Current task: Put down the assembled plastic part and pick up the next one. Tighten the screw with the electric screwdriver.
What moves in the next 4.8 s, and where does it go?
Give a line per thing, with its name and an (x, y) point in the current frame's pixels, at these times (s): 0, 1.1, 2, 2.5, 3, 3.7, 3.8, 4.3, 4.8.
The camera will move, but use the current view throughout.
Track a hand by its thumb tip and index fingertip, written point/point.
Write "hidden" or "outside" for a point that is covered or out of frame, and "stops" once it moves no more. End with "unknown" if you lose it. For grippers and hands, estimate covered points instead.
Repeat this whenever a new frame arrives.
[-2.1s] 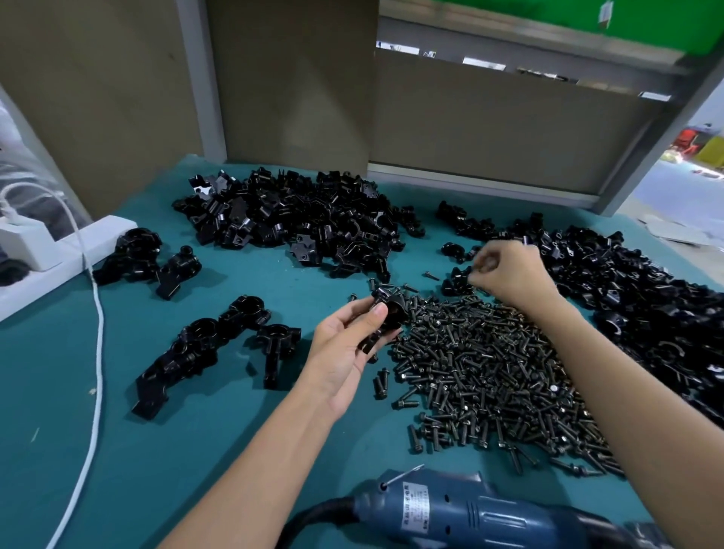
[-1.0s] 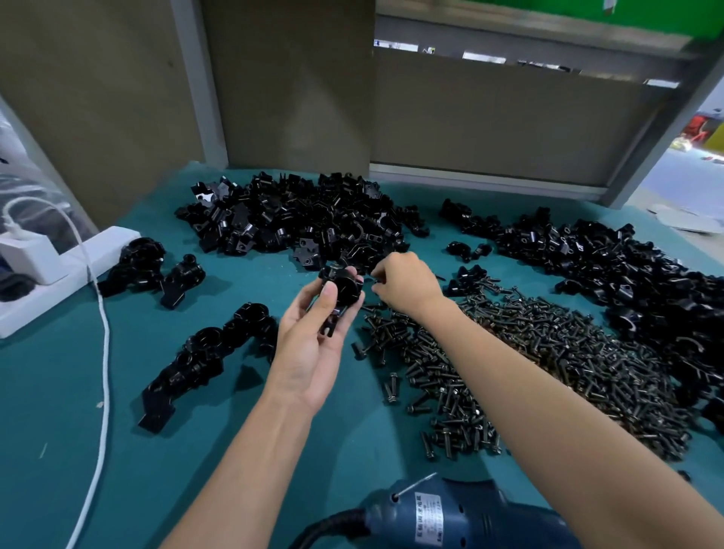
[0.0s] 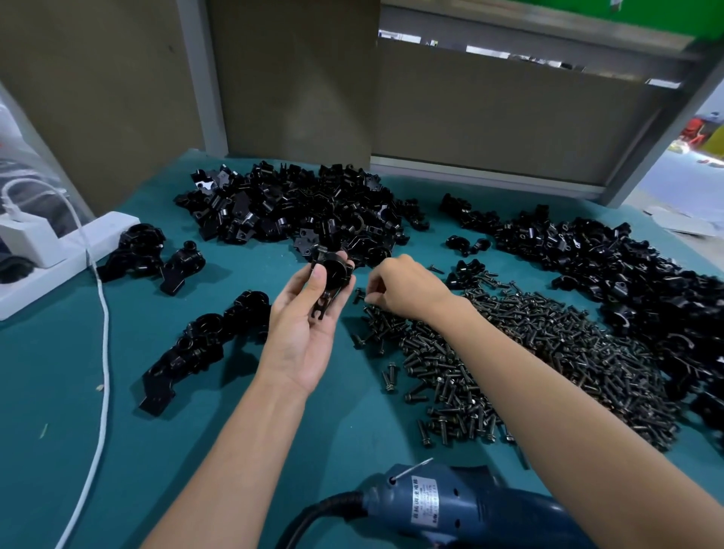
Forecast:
blue electric screwdriver: (489, 513) (489, 513) (499, 517) (601, 434) (642, 281) (581, 310) (576, 307) (564, 304) (551, 307)
black plastic ring clamp: (331, 280) (359, 292) (367, 305) (367, 311) (372, 318) (382, 325) (382, 327) (377, 336) (370, 335)
left hand: (323, 269)/(332, 262) (351, 281)/(361, 275) (387, 308)/(381, 292) (394, 322)/(385, 283) (404, 334)/(393, 295) (410, 346)/(408, 308) (409, 350)/(410, 312) (398, 363)/(405, 324) (393, 359)/(396, 321)
right hand: (365, 297)/(372, 295) (379, 285)/(391, 277) outside/(445, 419) (571, 395)/(589, 341) (640, 268)/(637, 276) (578, 273)/(571, 285) (572, 271)/(565, 284) (557, 269)/(552, 282) (546, 273)/(541, 286)

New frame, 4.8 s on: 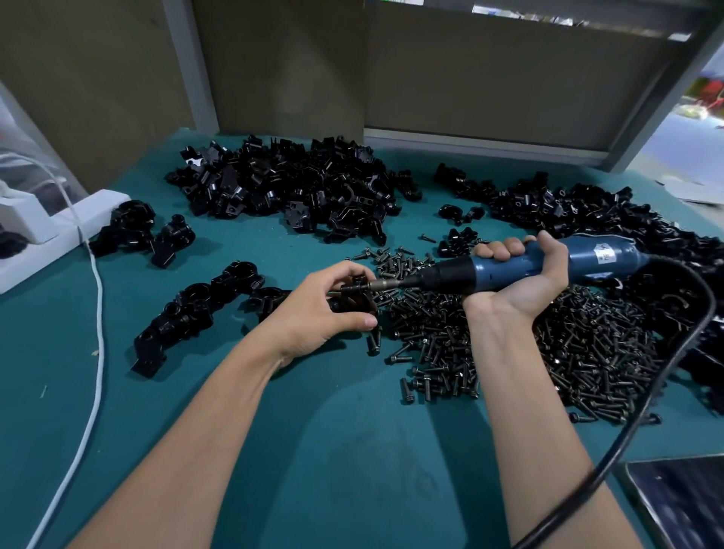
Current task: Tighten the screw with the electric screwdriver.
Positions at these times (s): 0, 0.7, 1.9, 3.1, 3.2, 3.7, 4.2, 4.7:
blue electric screwdriver: (534, 265) (532, 265) (536, 262) (566, 256) (564, 256) (559, 258) stops
right hand: (530, 231)/(524, 244) (525, 231)/(522, 246) (525, 232)/(520, 243) (563, 234)/(551, 227) (561, 233)/(550, 226) (557, 236)/(543, 232) (556, 239)/(543, 237) (553, 240)/(542, 239)

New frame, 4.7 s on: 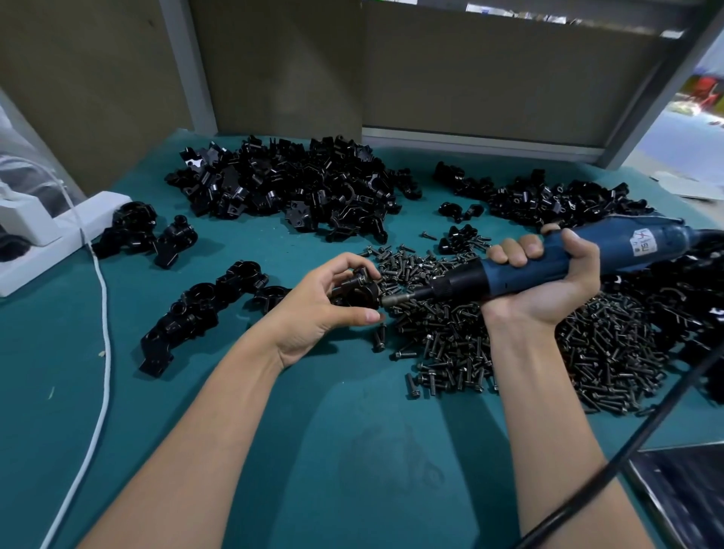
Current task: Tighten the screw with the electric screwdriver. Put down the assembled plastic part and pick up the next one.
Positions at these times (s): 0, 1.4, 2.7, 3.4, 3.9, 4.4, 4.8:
blue electric screwdriver: (558, 257) (584, 245) hidden hidden (426, 420) stops
black plastic ring clamp: (356, 292) (367, 291) (181, 264) stops
black plastic ring clamp: hidden hidden hidden hidden (346, 284) (366, 285) (359, 280)
right hand: (555, 235)/(544, 234) (587, 212)/(571, 223) unknown

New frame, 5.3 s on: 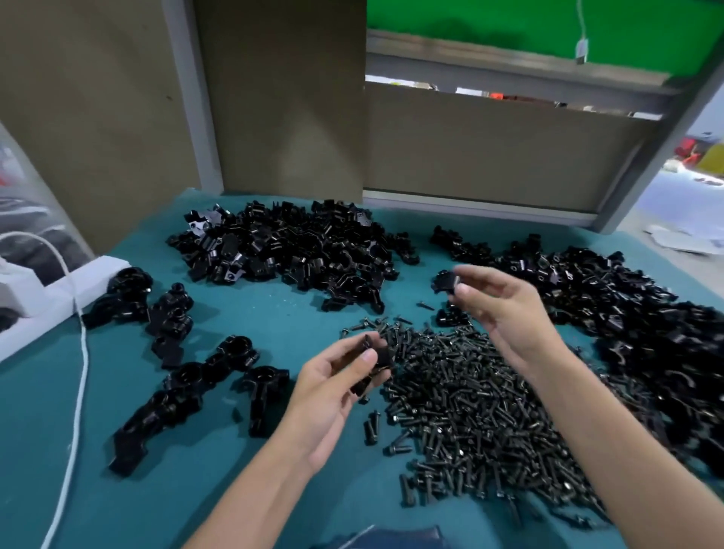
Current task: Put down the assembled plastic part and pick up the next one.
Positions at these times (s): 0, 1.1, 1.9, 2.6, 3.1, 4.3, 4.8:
black plastic ring clamp: (371, 362) (364, 360) (363, 358) stops
small black plastic clamp cap: (446, 282) (456, 301) (378, 355) (370, 352) (364, 357) (368, 355) (369, 360)
left hand: (374, 357)/(381, 336) (373, 355)/(376, 340) (361, 356)/(370, 341) (358, 356)/(367, 341) (346, 351)/(357, 344) (348, 348)/(355, 343) (353, 351)/(360, 346)
right hand: (457, 292)/(453, 272) (467, 306)/(446, 287) (378, 337)/(376, 346) (365, 371)/(369, 340) (466, 305)/(458, 302) (375, 338)/(376, 331) (374, 343)/(368, 333)

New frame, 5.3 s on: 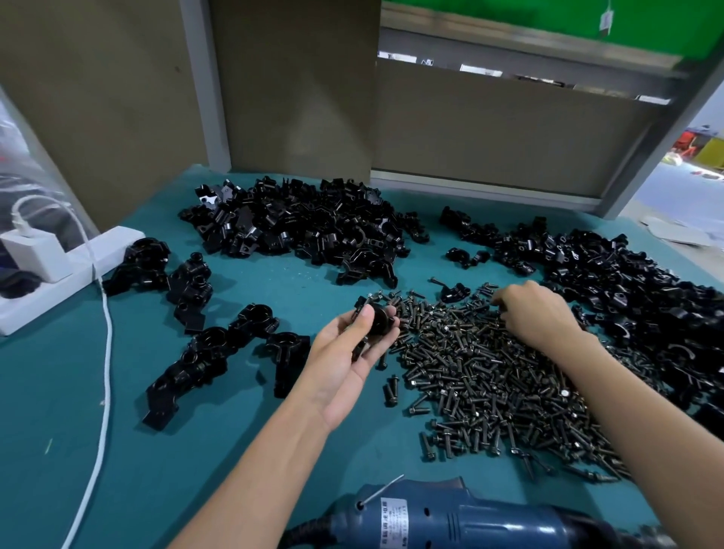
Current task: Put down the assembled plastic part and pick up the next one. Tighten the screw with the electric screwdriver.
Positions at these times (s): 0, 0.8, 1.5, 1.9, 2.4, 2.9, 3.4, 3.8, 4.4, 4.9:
blue electric screwdriver: (473, 523) (473, 523) (473, 523) (473, 523) (470, 529) (546, 415) (617, 308) (547, 323) stops
black plastic ring clamp: (372, 324) (368, 322) (368, 321) (367, 322) (357, 318) (358, 326) (360, 330) (358, 342) (362, 353) (362, 351)
left hand: (371, 312)/(379, 311) (389, 333)/(373, 310) (386, 333)/(374, 311) (388, 334)/(376, 309) (381, 324)/(373, 303) (392, 332)/(374, 304) (391, 350)/(378, 318) (383, 370)/(375, 334) (383, 381)/(379, 347) (385, 381)/(378, 343)
right hand: (515, 309)/(496, 299) (510, 316)/(484, 313) (406, 310)/(392, 304) (402, 320)/(380, 288) (423, 545)/(437, 490) unknown

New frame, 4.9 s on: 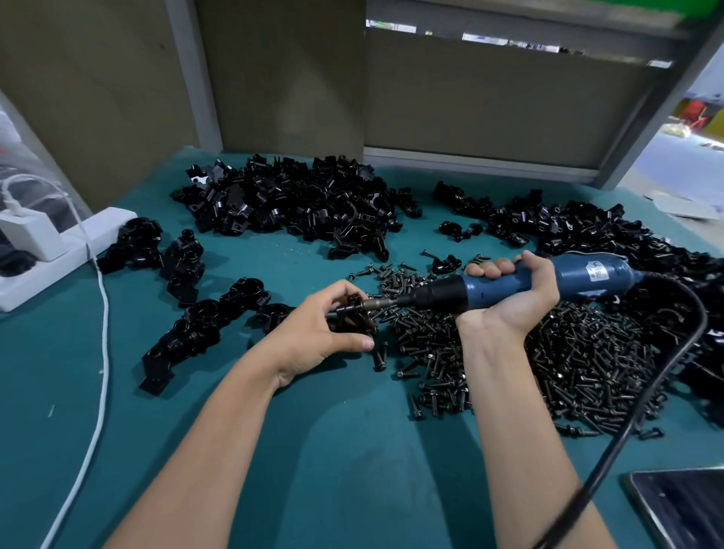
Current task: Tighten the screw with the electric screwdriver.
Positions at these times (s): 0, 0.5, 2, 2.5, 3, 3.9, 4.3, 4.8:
blue electric screwdriver: (529, 281) (530, 281) (540, 271) (548, 275) (545, 278) stops
right hand: (516, 248)/(519, 265) (517, 249)/(519, 266) (524, 241)/(522, 247) (532, 248)/(533, 248) (529, 251)/(529, 256) (529, 252)/(530, 260) stops

